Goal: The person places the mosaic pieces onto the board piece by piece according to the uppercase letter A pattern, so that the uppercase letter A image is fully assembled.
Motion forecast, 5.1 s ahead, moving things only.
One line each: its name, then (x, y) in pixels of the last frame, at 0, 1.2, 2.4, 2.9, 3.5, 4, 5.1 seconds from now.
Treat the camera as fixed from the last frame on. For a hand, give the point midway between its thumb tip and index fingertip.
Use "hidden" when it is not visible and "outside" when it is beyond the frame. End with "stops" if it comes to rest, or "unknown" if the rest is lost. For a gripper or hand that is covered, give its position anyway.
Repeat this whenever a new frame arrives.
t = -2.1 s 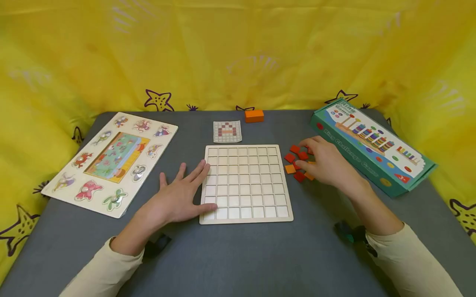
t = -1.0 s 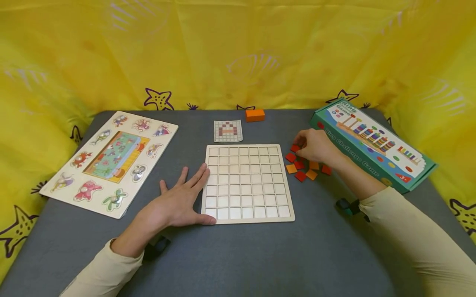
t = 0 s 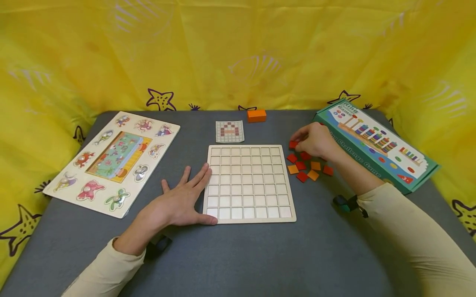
red square mosaic tile: (293, 144) (258, 147) (245, 151) stops
right hand: (293, 144) (256, 149) (243, 153) (243, 153) (242, 154) (244, 149) (275, 142)

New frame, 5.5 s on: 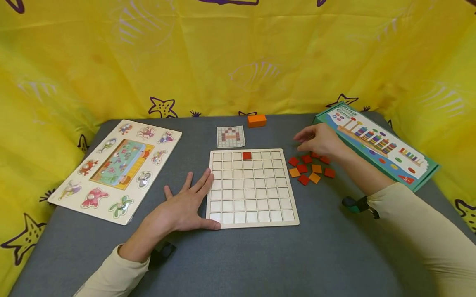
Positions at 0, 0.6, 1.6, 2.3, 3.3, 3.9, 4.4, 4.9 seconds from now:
red square mosaic tile: (309, 146) (309, 146) (305, 144) (297, 144) (276, 150) (263, 158) (259, 161) (258, 163)
right hand: (295, 145) (307, 145) (304, 145) (295, 144) (273, 152) (262, 161) (257, 164) (255, 165)

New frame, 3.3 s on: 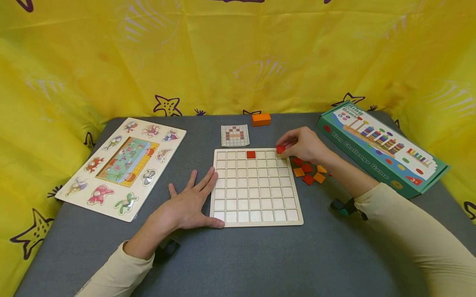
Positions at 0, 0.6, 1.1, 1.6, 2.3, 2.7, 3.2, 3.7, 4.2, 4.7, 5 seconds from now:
red square mosaic tile: (280, 149) (268, 158) (264, 161) stops
right hand: (278, 151) (266, 160) (261, 163) (259, 164) (258, 165) (259, 165) (262, 159) (277, 152) (300, 151) (308, 158) (309, 159)

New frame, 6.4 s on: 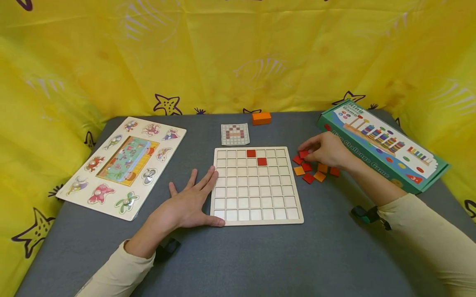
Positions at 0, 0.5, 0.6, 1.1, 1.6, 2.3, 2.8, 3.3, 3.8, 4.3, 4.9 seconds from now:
red square mosaic tile: (303, 154) (288, 154) (284, 155) (266, 156) (252, 159) (243, 161) stops
right hand: (301, 155) (285, 156) (281, 157) (263, 159) (249, 162) (241, 164) (239, 163) (239, 164) (241, 160) (248, 159) (264, 153)

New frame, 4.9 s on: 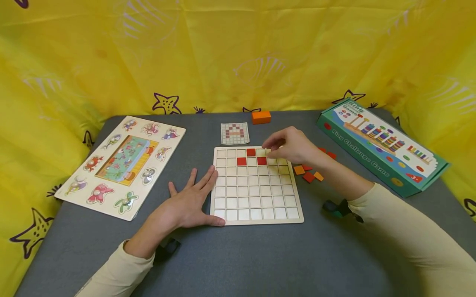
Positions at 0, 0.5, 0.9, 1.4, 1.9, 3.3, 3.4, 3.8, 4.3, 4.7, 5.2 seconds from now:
red square mosaic tile: (298, 158) (298, 158) (298, 158) (297, 158) (297, 158) (288, 156) (286, 157) (280, 161) (275, 166) stops
right hand: (264, 153) (283, 149) (293, 153) (294, 158) (296, 160) (285, 159) (284, 160) (278, 164) (273, 168) stops

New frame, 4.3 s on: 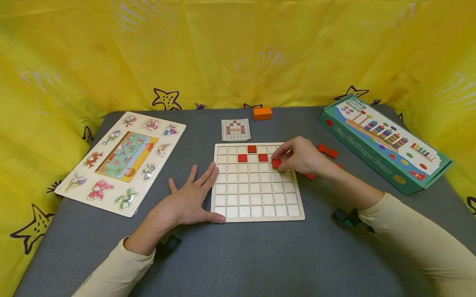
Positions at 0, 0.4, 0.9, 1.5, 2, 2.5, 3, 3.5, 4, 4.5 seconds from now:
right hand: (274, 166) (273, 167) (272, 168) (272, 168) (273, 169) (273, 167) (281, 163) (298, 159) (307, 162) (308, 163)

